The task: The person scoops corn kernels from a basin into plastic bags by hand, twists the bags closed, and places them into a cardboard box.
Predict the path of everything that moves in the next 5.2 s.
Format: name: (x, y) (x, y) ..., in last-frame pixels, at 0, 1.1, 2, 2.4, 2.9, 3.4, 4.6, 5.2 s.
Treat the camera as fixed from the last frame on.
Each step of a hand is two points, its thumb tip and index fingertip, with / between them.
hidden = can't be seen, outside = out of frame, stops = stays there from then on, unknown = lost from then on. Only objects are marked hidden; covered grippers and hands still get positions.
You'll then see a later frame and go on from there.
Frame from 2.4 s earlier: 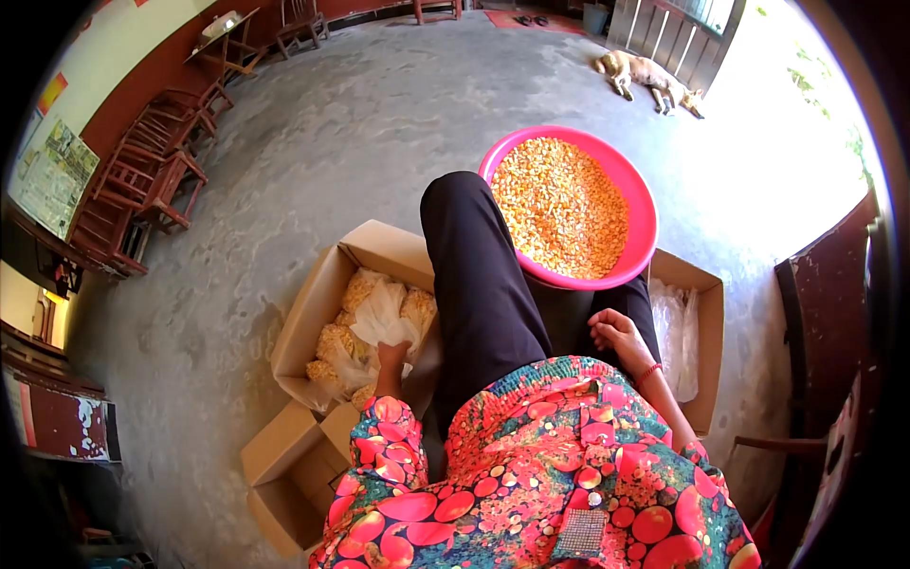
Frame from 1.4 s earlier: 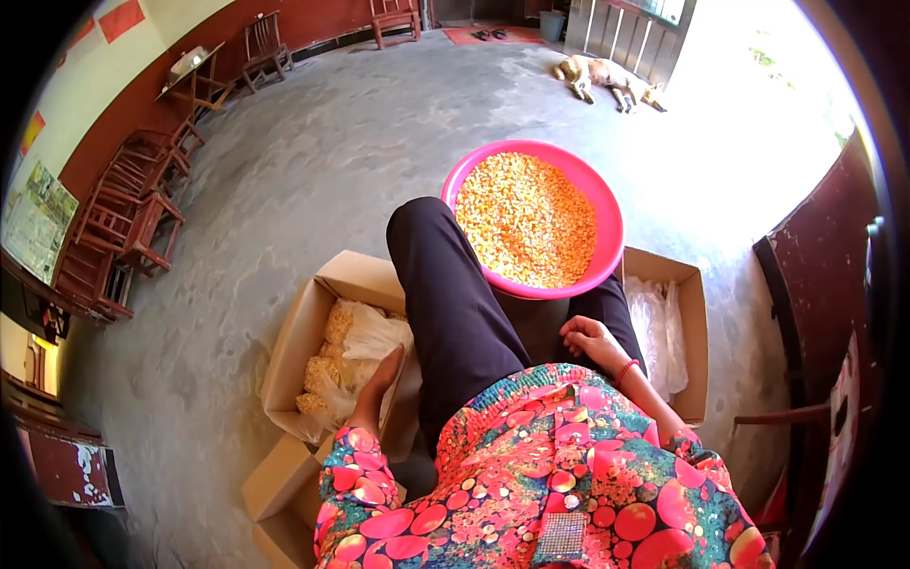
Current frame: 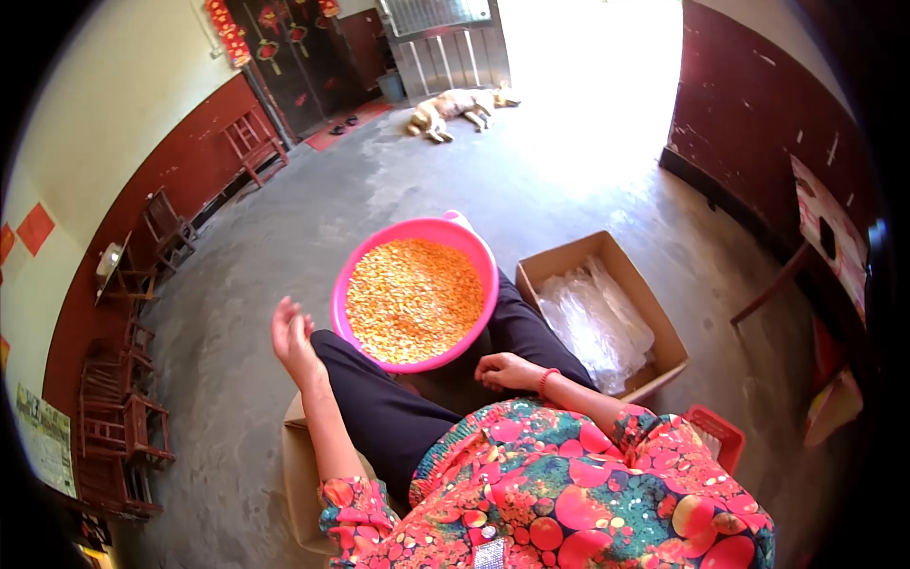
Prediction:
clear plastic bag: hidden hidden hidden hidden hidden (585, 331) (578, 319) (579, 272)
left hand: (303, 320)/(294, 303) (468, 332)/(468, 329) (466, 332)/(467, 329) (466, 334)/(467, 330) (464, 338)/(465, 333) (464, 341)/(463, 333) (461, 355)/(458, 336) (460, 355)/(455, 337)
right hand: (483, 377)/(478, 381) (547, 317)/(541, 316) (575, 389)/(576, 391) (585, 397)/(582, 395) (585, 395)/(590, 385) (590, 377)/(589, 367) (587, 338)/(592, 328) (568, 262)/(565, 244)

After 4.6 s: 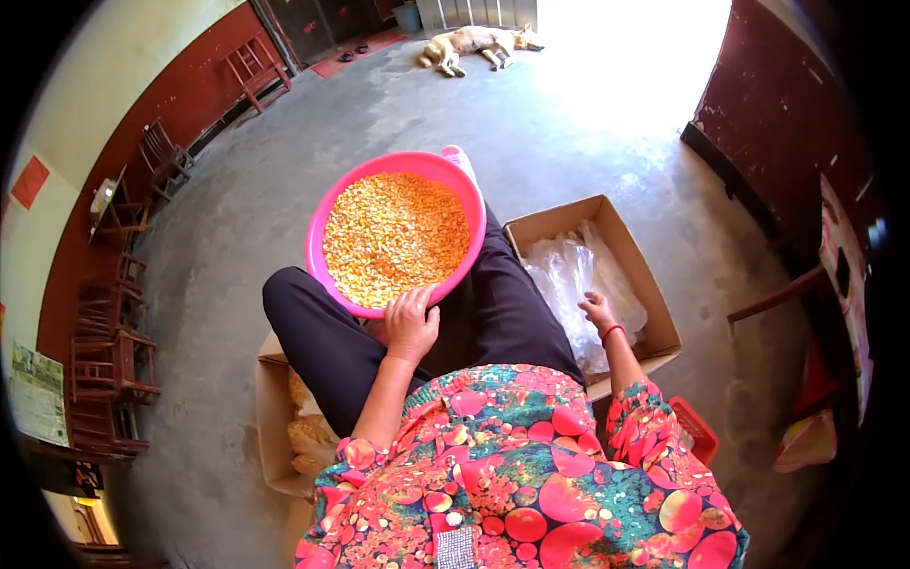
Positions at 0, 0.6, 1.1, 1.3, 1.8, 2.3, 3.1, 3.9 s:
clear plastic bag: (572, 282) (579, 235) (387, 227) (367, 236) (362, 251) (368, 251) (363, 276) (407, 253)
left hand: (436, 308)/(434, 286) (434, 307)/(431, 287) (370, 279)/(346, 264) (382, 279)/(350, 261) (372, 285)/(361, 270) (347, 281)/(316, 276) (325, 273)/(333, 258) (387, 292)/(369, 260)
right hand: (578, 304)/(585, 294) (568, 221)/(568, 201) (412, 324)/(385, 298) (418, 327)/(395, 304) (395, 302)/(380, 296) (395, 293)/(387, 280) (378, 273)/(379, 241) (464, 217)/(449, 217)

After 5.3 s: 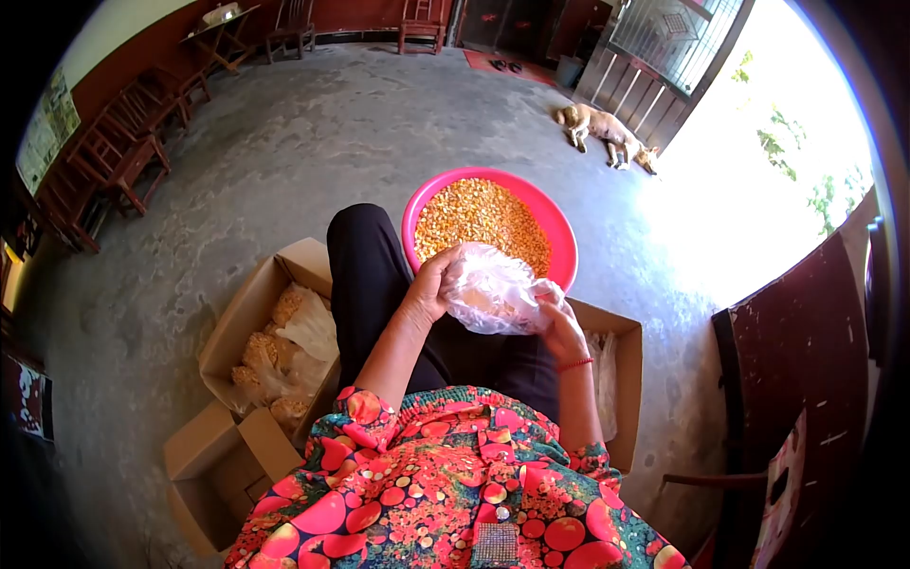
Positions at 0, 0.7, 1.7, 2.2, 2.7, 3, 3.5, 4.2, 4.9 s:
clear plastic bag: (495, 290) (510, 286) (488, 267) (478, 269) (478, 269) (466, 252) (472, 255) (476, 261) (488, 247)
left hand: (455, 247)/(461, 258) (481, 268)/(480, 270) (431, 238)/(456, 245) (418, 236)/(438, 241) (438, 241)/(443, 246) (409, 229)/(420, 240) (417, 228)/(426, 234) (430, 233)/(436, 235) (439, 220)/(461, 226)
right hand: (542, 301)/(536, 284) (577, 267)/(564, 264) (493, 287)/(496, 273) (483, 302)/(483, 289) (530, 303)/(531, 282) (480, 331)/(477, 308) (484, 315)/(479, 315) (489, 319)/(484, 315) (469, 282)/(466, 262)

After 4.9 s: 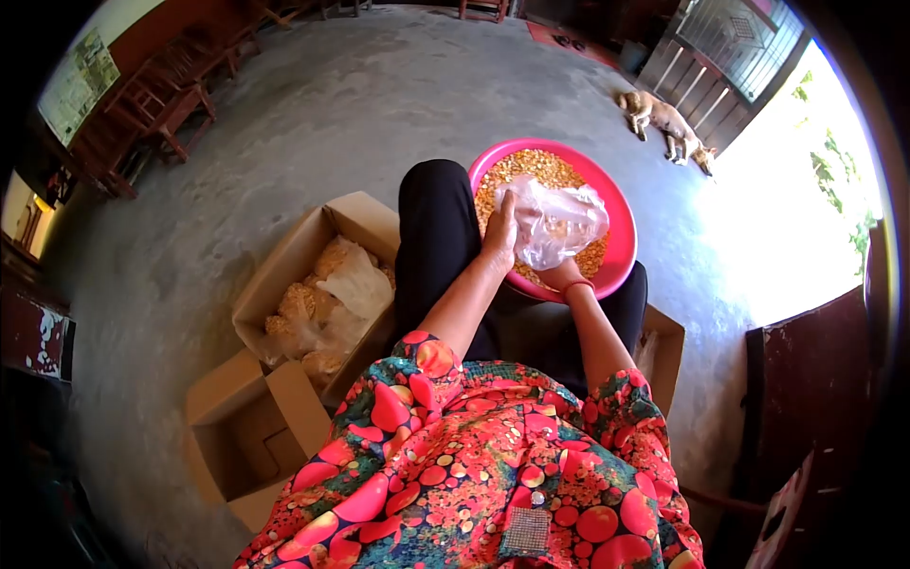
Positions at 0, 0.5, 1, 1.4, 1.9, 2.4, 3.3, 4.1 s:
clear plastic bag: (553, 222) (561, 225) (547, 226) (541, 226) (552, 236) (559, 242) (550, 225) (556, 231)
left hand: (506, 188)/(526, 196) (540, 213)/(534, 205) (507, 200)/(515, 207) (506, 200)/(516, 205) (542, 223)/(544, 227) (537, 235)/(551, 215) (512, 209)/(509, 181) (526, 226)/(532, 200)
right hand: (526, 255)/(524, 234) (556, 252)/(550, 247) (614, 223)/(609, 227) (558, 225)/(556, 235) (567, 203)/(563, 206) (561, 255)/(556, 243) (539, 265)/(543, 244) (596, 236)/(591, 240)

